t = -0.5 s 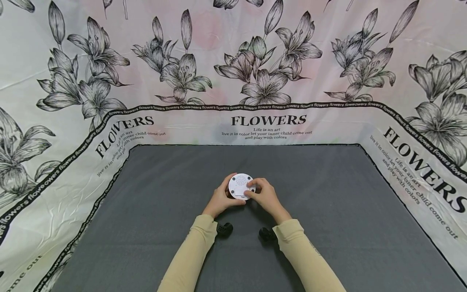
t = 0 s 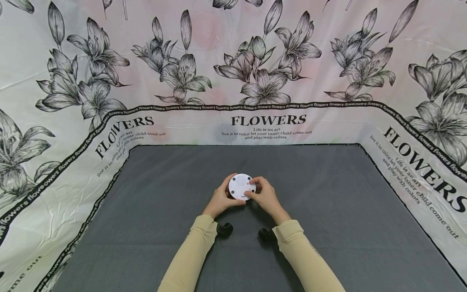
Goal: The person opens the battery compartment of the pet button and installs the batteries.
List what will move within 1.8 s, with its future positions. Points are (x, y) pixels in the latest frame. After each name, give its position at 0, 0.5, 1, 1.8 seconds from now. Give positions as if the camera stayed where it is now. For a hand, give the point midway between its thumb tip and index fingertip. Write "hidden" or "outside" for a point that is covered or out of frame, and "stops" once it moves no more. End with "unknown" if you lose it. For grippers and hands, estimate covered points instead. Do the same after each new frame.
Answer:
round white and pink pet button: (242, 187) (243, 187) (250, 185) (252, 175)
left hand: (244, 186) (244, 186) (246, 176) (247, 174)
right hand: (251, 187) (256, 182) (262, 177) (265, 179)

